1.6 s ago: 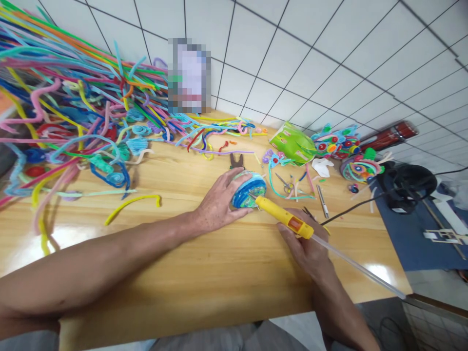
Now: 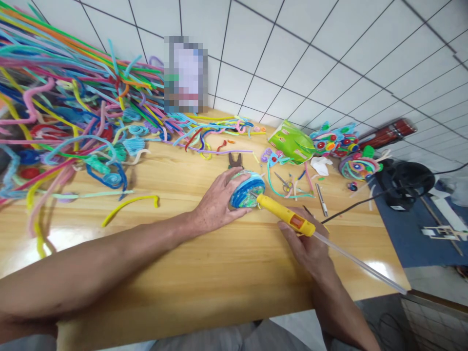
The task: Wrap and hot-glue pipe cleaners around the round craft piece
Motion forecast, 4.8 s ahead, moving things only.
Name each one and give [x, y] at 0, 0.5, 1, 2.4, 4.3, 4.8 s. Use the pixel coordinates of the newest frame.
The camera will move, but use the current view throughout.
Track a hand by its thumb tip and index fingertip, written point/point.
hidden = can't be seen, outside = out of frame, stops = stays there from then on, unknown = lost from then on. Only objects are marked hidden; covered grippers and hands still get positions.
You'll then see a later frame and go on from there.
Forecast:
yellow hot glue gun: [288, 215] [288, 216] [295, 213] [289, 209] [353, 220] [353, 220]
left hand: [249, 209]/[251, 175] [249, 209]/[252, 175] [247, 208]/[251, 175] [248, 207]/[252, 175] [249, 204]/[243, 170] [254, 205]/[246, 169]
right hand: [281, 221]/[279, 215] [281, 221]/[280, 217] [285, 218]/[284, 214] [279, 216]/[279, 212] [320, 219]/[325, 238] [295, 164]/[299, 186]

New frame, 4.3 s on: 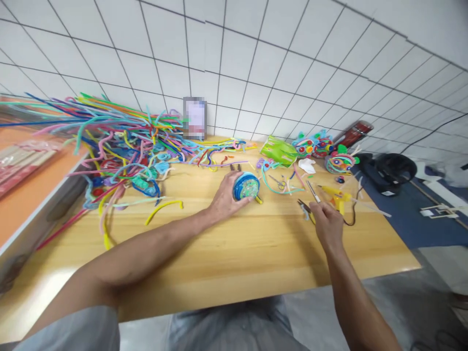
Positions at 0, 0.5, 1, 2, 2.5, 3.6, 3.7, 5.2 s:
left hand: [252, 199]/[244, 173] [256, 197]/[246, 173] [263, 186]/[274, 185] [158, 143]/[151, 136] [162, 148]/[161, 148] [124, 128]/[128, 128] [113, 130]/[118, 128] [95, 109]/[98, 111]
right hand: [309, 202]/[317, 218] [278, 161]/[287, 178] [251, 188]/[258, 206] [301, 163]/[294, 173] unknown

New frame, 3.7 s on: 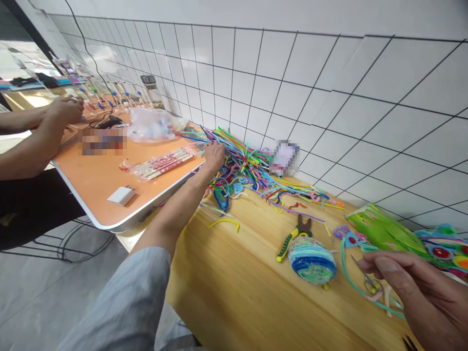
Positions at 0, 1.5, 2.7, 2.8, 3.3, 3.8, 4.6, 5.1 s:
light pink pipe cleaner: hidden hidden [238, 123] [257, 124] outside [254, 340] [237, 322] outside
darker pink pipe cleaner: hidden hidden [198, 291] [198, 291] [198, 291] [198, 291] [245, 163] [248, 170]
left hand: [222, 151]/[225, 151] [222, 139]/[222, 140] [228, 122]/[222, 133] [241, 145]/[231, 159] [264, 343]/[241, 340] [240, 324]/[246, 306] [259, 201]/[263, 191] outside
right hand: [377, 256]/[366, 262] [359, 258]/[347, 261] [323, 278]/[318, 283] [312, 290]/[309, 277] [327, 335]/[308, 324] outside [273, 331]/[267, 338] outside

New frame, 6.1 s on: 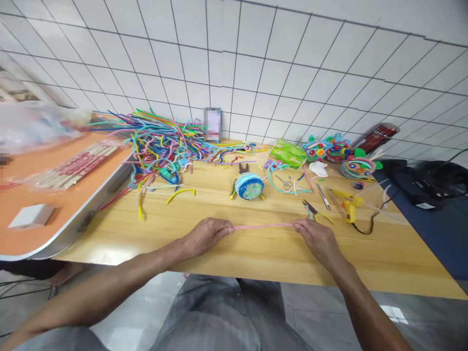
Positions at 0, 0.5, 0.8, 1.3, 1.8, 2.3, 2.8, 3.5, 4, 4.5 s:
light pink pipe cleaner: [263, 226] [265, 219] [267, 213] [276, 209] [282, 211] [284, 215] [286, 215] [282, 211] [288, 213] [287, 211]
left hand: [232, 228]/[231, 235] [229, 228]/[231, 230] [229, 218]/[230, 222] [241, 220]/[239, 227] [245, 236]/[249, 235] [254, 244]/[245, 244] [254, 246]/[241, 253] [249, 247]/[244, 250] stops
right hand: [297, 224]/[291, 227] [299, 215]/[301, 223] [306, 208]/[305, 214] [322, 186]/[319, 197] [309, 177]/[311, 191] [311, 181]/[313, 193] unknown

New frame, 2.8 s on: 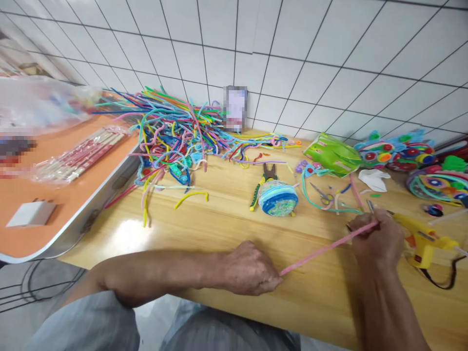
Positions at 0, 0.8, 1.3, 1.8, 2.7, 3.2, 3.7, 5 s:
light pink pipe cleaner: [328, 248] [319, 238] [329, 244] [328, 241] [322, 254] [351, 280] [331, 249] [306, 188]
left hand: [277, 280]/[259, 284] [269, 276]/[263, 279] [267, 274]/[260, 278] [266, 273]/[259, 278] [279, 249]/[258, 259] [289, 283]/[255, 277] [285, 240]/[257, 239] [281, 206]/[282, 179]

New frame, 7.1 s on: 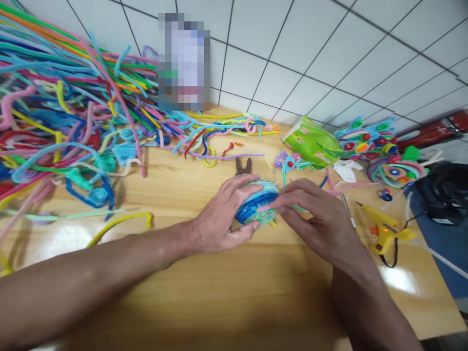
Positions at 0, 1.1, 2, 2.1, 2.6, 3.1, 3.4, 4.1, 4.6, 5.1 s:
light pink pipe cleaner: [325, 192] [331, 194] [324, 192] [323, 188] [316, 193] [309, 191] [311, 191] [291, 182] [278, 179] [282, 185]
left hand: [254, 225]/[266, 188] [254, 212]/[265, 189] [252, 210]/[263, 189] [253, 210]/[263, 189] [253, 210]/[263, 188] [254, 211]/[262, 188] [255, 209]/[265, 187] [261, 217]/[265, 192] [261, 219]/[267, 193] [256, 213]/[267, 190]
right hand: [279, 204]/[269, 208] [275, 206]/[265, 211] [274, 205]/[266, 206] [274, 204]/[266, 204] [270, 212]/[260, 213] [269, 212]/[260, 212] [270, 210]/[263, 211] [268, 211]/[266, 214] [273, 204]/[272, 208] [272, 202]/[271, 205]

